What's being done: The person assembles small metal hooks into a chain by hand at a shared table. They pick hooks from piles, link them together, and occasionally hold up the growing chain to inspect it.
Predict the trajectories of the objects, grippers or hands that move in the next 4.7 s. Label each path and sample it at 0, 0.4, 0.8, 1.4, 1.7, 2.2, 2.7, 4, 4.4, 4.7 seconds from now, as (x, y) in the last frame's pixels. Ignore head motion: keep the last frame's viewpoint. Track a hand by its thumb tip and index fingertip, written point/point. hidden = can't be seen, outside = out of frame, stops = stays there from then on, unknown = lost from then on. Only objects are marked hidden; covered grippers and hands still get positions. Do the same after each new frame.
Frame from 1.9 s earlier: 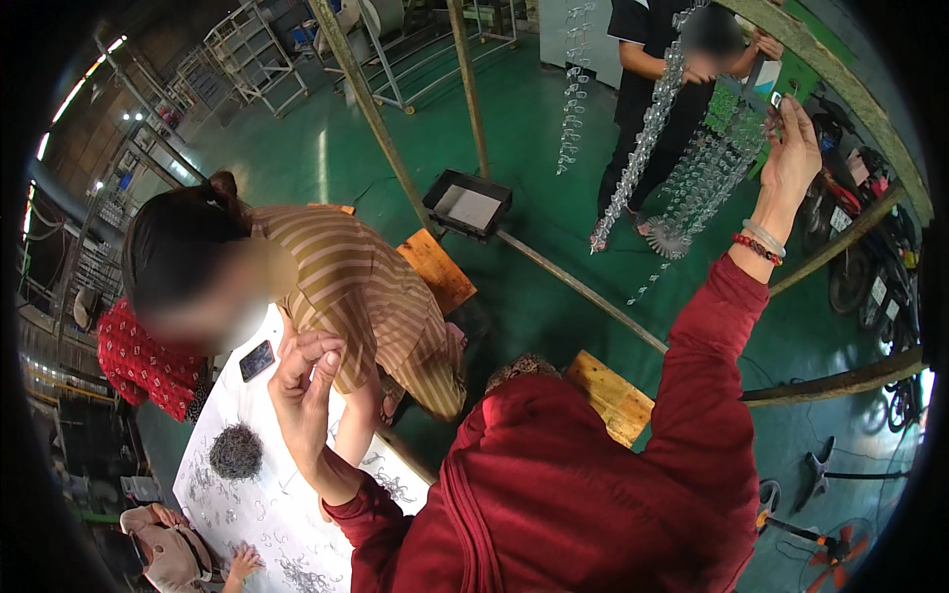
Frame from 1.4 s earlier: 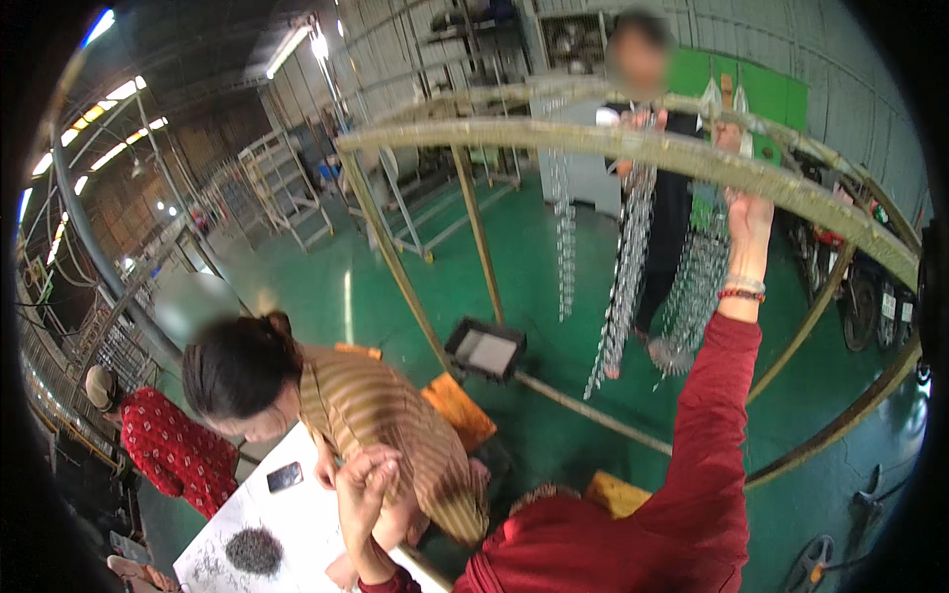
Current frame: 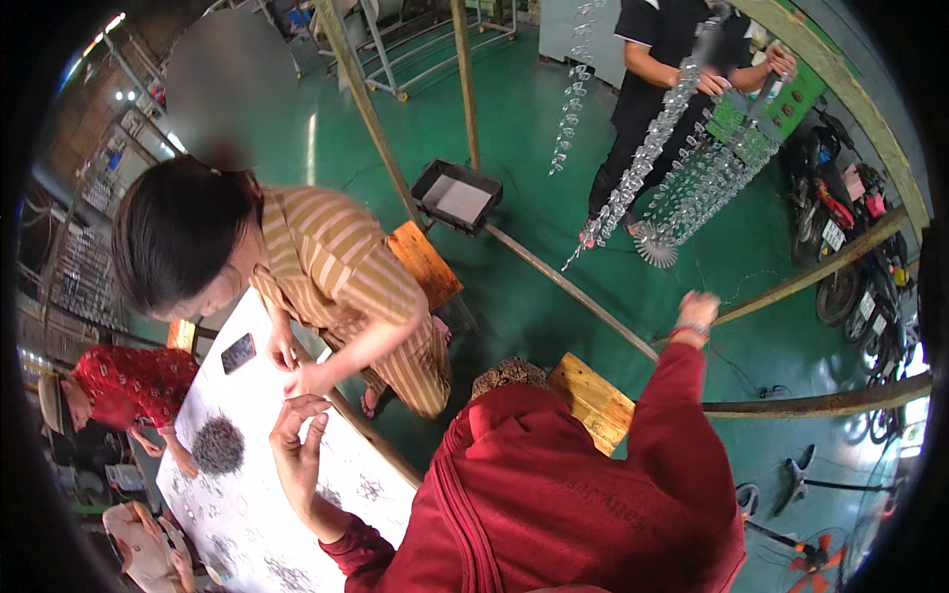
left hand: (327, 415)/(326, 409) (363, 500)/(355, 489) (432, 522)/(431, 524) (448, 547)/(449, 547) (442, 552)/(434, 554) (418, 580)/(397, 592) (415, 530)/(412, 533) (424, 540)/(414, 541) (432, 548)/(423, 549) (437, 553)/(429, 556)
right hand: (692, 295)/(698, 301) (511, 347)/(509, 345) (393, 419)/(402, 422) (397, 481)/(400, 480) (417, 507)/(396, 510) (415, 523)/(413, 533) (330, 492)/(329, 501) (211, 579)/(227, 577) (194, 562)/(222, 567) (202, 573)/(226, 579)

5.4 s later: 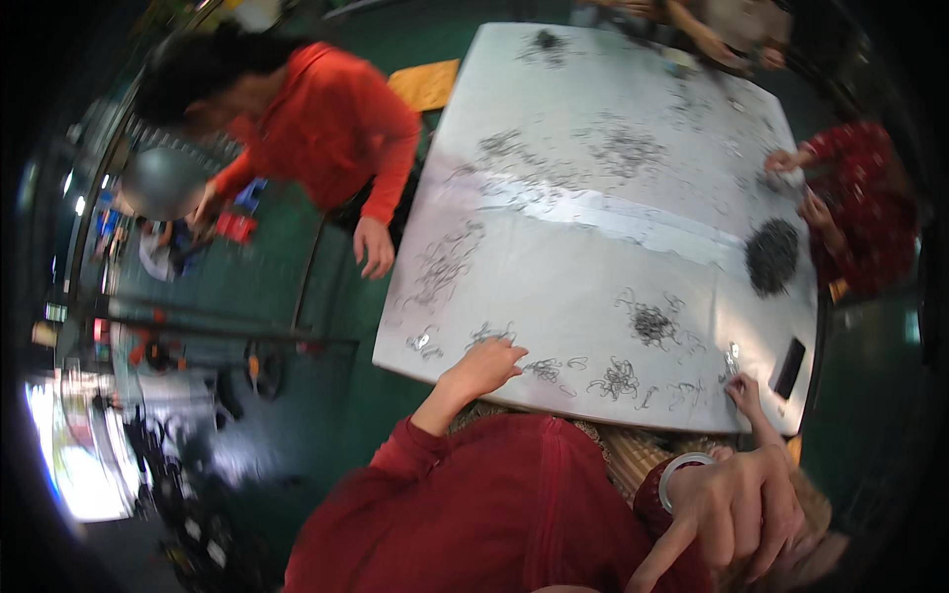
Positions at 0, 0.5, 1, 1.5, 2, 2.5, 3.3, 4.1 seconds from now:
left hand: (519, 374)/(523, 354) (496, 443)/(492, 431) (478, 436)/(478, 432) (410, 369)/(414, 355) (388, 324)/(390, 320) (429, 284)/(426, 282) (467, 324)/(474, 304) (482, 323)/(486, 322)
right hand: (791, 543)/(750, 568) (616, 287)/(612, 320) (760, 501)/(729, 527) (503, 440)/(501, 451) (483, 408)/(478, 415) (486, 417)/(480, 422) (458, 431)/(466, 421) (507, 432)/(507, 431)

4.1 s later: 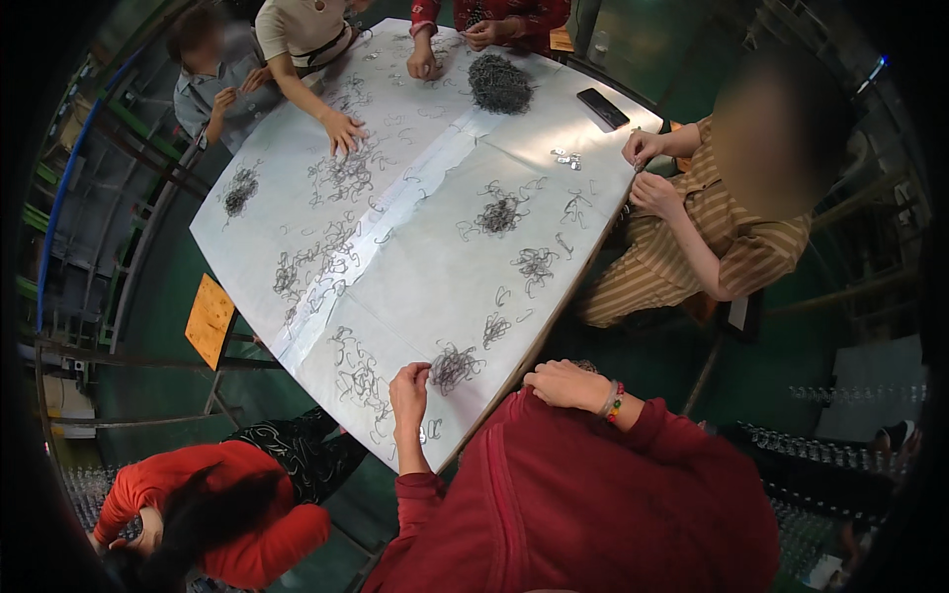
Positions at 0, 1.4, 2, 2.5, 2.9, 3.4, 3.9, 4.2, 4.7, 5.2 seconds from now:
small metal wire hook: hidden hidden hidden hidden hidden hidden hidden hidden (596, 199) (483, 328)
left hand: (425, 371)/(426, 367) (433, 369)/(432, 364) (422, 377)/(422, 373) (431, 421)/(431, 417) (438, 415)/(437, 409) (442, 398)/(441, 392) (466, 414)/(464, 409) (474, 414)/(474, 408) (463, 403)/(462, 398) (490, 341)/(496, 340)
right hand: (537, 388)/(537, 388) (570, 309)/(565, 307) (568, 259)/(573, 254) (523, 275)/(522, 266) (457, 363)/(458, 362) (566, 279)/(575, 281) (586, 209)/(586, 208) (574, 217)/(580, 216) (587, 185)/(586, 190) (491, 324)/(489, 320)

